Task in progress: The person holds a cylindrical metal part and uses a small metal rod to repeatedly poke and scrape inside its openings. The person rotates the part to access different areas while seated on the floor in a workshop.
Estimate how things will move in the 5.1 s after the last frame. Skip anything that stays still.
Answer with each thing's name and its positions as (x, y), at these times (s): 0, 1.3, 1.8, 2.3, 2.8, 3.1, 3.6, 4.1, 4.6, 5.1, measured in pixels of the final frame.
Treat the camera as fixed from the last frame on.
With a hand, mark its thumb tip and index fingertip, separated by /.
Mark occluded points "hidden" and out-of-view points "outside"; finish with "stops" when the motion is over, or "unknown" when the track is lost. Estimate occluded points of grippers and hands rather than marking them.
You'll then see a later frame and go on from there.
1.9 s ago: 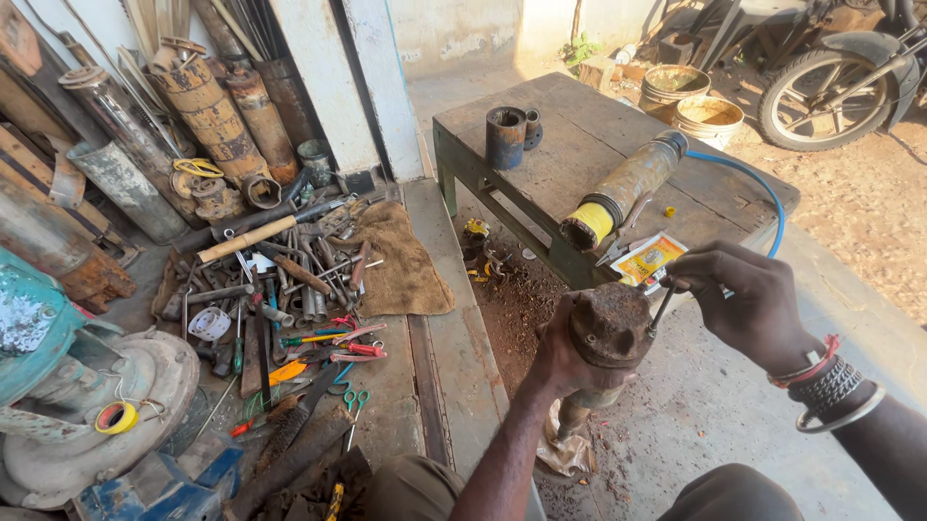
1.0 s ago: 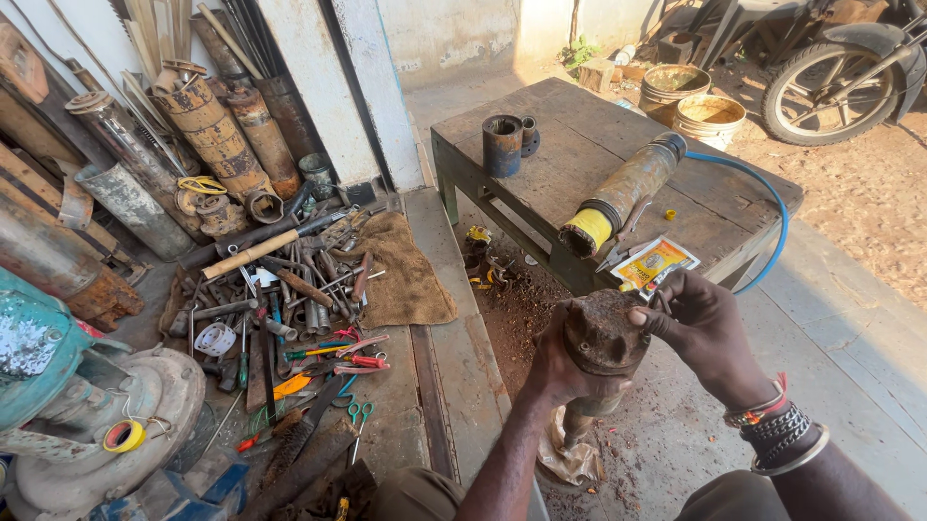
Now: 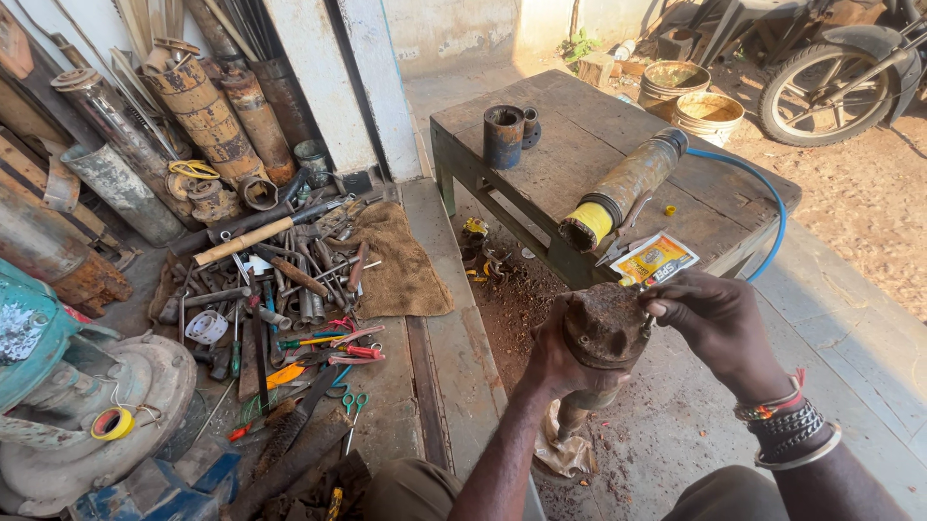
rusty cylindrical metal pump part: (600, 344) (606, 350) (594, 398) (672, 476) (765, 475) (652, 515) (526, 395) (547, 355) (533, 341) (513, 331)
small metal rod (hex key): (650, 317) (644, 286) (642, 395) (813, 483) outside outside (562, 488) (554, 400) (562, 361) hidden
left hand: (630, 373)/(590, 294) (605, 387)/(621, 300) (606, 442)/(591, 347) (705, 519)/(668, 406) (816, 492)/(782, 410) outside/(650, 444) (538, 421)/(518, 356) (560, 367)/(545, 329) (546, 352)/(535, 316) (523, 344)/(512, 307)
right hand: (652, 312)/(646, 295) (637, 347)/(657, 324) (636, 375)/(639, 361) (895, 450)/(847, 439) (769, 463)/(748, 464) outside (564, 486)/(564, 480) (548, 393)/(547, 390) (561, 357)/(561, 350) (532, 341)/(535, 321)

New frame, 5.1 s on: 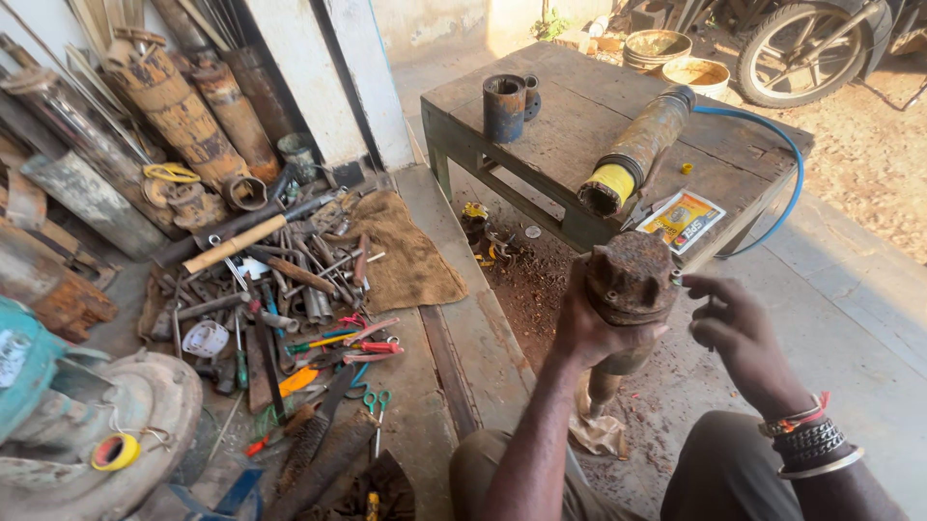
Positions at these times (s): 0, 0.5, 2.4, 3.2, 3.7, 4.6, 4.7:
rusty cylindrical metal pump part: (627, 297) (646, 274) (762, 209) (761, 205) (762, 212) (757, 182) (749, 182)
left hand: (674, 325)/(609, 237) (644, 469)/(456, 297) unknown
right hand: (678, 318)/(673, 266) (612, 308)/(676, 214) (720, 247)/(780, 166) (717, 231)/(788, 141) (752, 252)/(812, 173) (852, 152)/(818, 147) (850, 149)/(802, 152)

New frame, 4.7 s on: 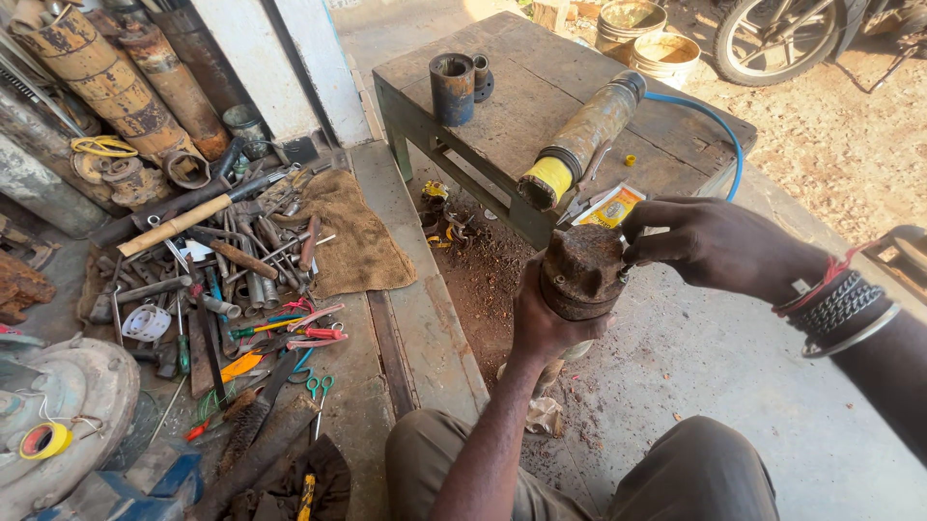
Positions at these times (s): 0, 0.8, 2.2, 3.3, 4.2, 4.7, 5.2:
rusty cylindrical metal pump part: (579, 284) (569, 286) (554, 298) (561, 290) (551, 296) (557, 296) (562, 299)
small metal rod (hex key): (626, 269) (616, 270) (625, 258) hidden (599, 282) (607, 278) (614, 270)
left hand: (625, 313)/(562, 233) (614, 315)/(554, 232) (606, 308)/(525, 242) (605, 325)/(555, 232) (598, 326)/(544, 225) (606, 322)/(552, 220) (609, 328)/(561, 227)
right hand: (672, 261)/(629, 259) (640, 258)/(610, 261) (609, 266)/(645, 249) (630, 273)/(603, 264) (609, 273)/(588, 268) (613, 276)/(600, 269) (608, 278)/(614, 251)

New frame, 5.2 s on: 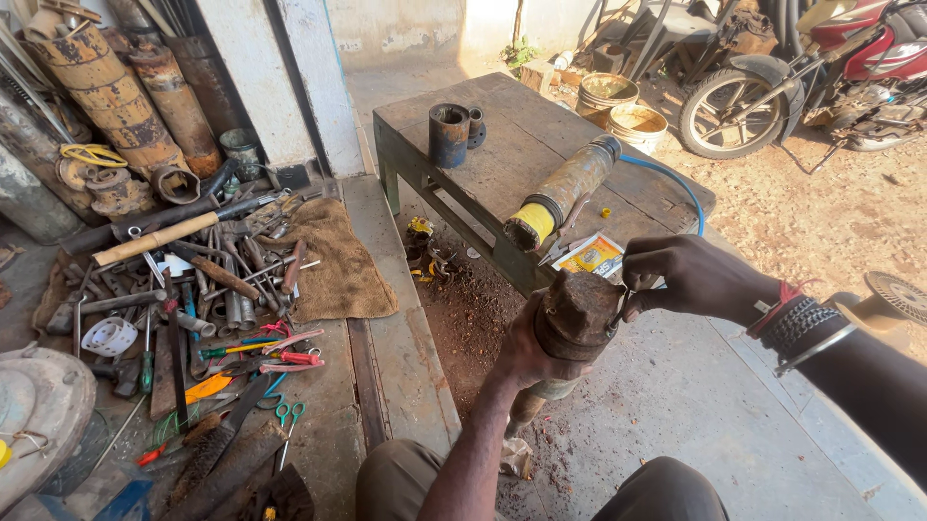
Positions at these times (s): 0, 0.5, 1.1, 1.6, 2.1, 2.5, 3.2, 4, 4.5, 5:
rusty cylindrical metal pump part: (572, 330) (574, 334) (585, 330) (563, 313) (575, 325) (574, 324) (568, 320) (569, 324) (580, 387) (541, 422)
small metal rod (hex key): (620, 307) (629, 296) (633, 312) (606, 290) (633, 298) (616, 313) (616, 308) (616, 302) (634, 368) (710, 471)
left hand: (615, 358)/(573, 266) (616, 365)/(573, 262) (633, 358)/(571, 255) (608, 307)/(519, 267) (627, 344)/(547, 261) (627, 347)/(562, 246) (616, 344)/(557, 251) (622, 323)/(532, 270) (641, 400)/(549, 316) (610, 442)/(529, 332)
right hand: (615, 313)/(620, 290) (606, 299)/(608, 281) (610, 315)/(614, 296) (616, 299)/(665, 346) (641, 302)/(647, 305) (637, 314)/(617, 303) (621, 302)/(586, 297) (614, 305)/(649, 332) (643, 357)/(668, 378) (691, 481)/(704, 449)

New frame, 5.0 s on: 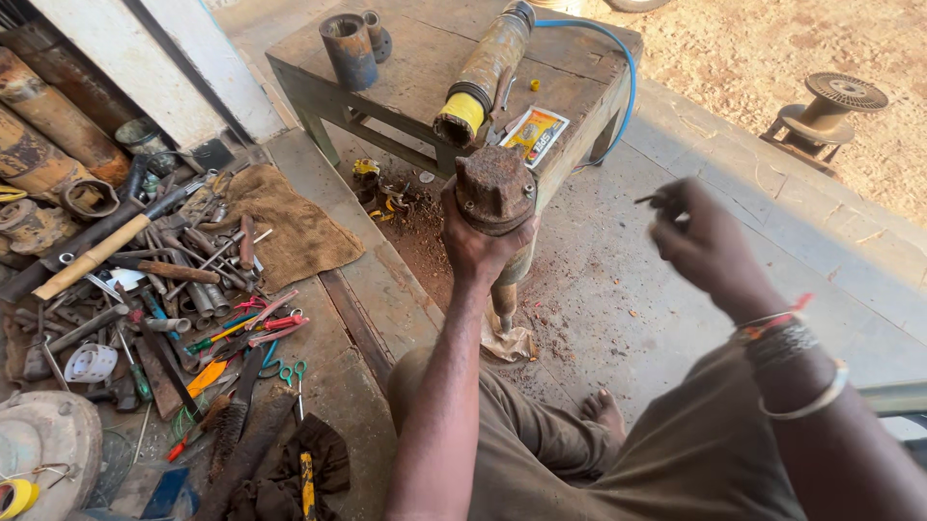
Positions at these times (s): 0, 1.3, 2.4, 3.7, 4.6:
rusty cylindrical metal pump part: (497, 210) (790, 225) (663, 149) (673, 158) (670, 163)
small metal rod (hex key): (646, 200) (812, 268) (721, 150) (714, 121) (709, 160)
left hand: (556, 200)/(465, 137) (814, 258)/(786, 175) (693, 159)/(678, 104) (695, 175)/(684, 122) (692, 176)/(669, 131)
right hand: (633, 212)/(639, 187) (739, 245)/(770, 210) (739, 152)/(728, 141) (705, 163)/(701, 155) (717, 159)/(744, 153)

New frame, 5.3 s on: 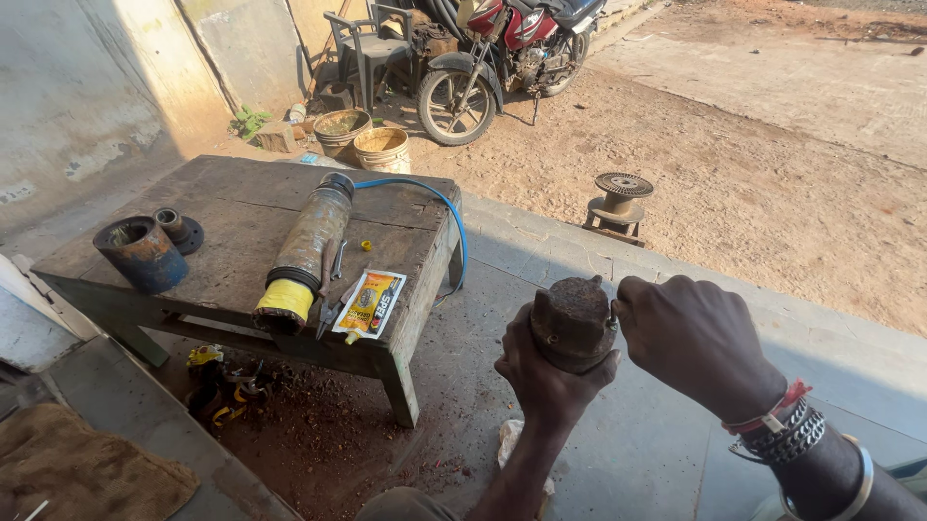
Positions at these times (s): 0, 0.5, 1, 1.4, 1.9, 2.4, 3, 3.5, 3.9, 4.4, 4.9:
rusty cylindrical metal pump part: (571, 330) (564, 330) (562, 332) (570, 337) (575, 340) (579, 334) (563, 338) (555, 339) (563, 341) (572, 349) (588, 354)
small metal rod (hex key): (614, 308) (630, 291) (607, 323) (611, 333) (616, 334) (628, 323) (608, 316) (601, 324) (609, 328) (621, 293) (648, 289)
left hand: (623, 346)/(530, 289) (612, 354)/(534, 285) (611, 354)/(544, 279) (619, 363)/(550, 280) (624, 373)/(555, 282) (630, 355)/(547, 285) (618, 347)/(524, 291) (607, 363)/(526, 286) (617, 363)/(541, 280) (628, 377)/(555, 283) (644, 388)/(570, 288)
right hand: (621, 301)/(649, 320) (651, 310)/(629, 284) (636, 309)/(605, 315) (626, 316)/(613, 318) (645, 321)/(624, 329) (632, 317)/(670, 320) (613, 319)/(649, 344) (624, 324)/(603, 313) (623, 322)/(612, 318) (649, 334)/(618, 332) (656, 356)/(641, 340)

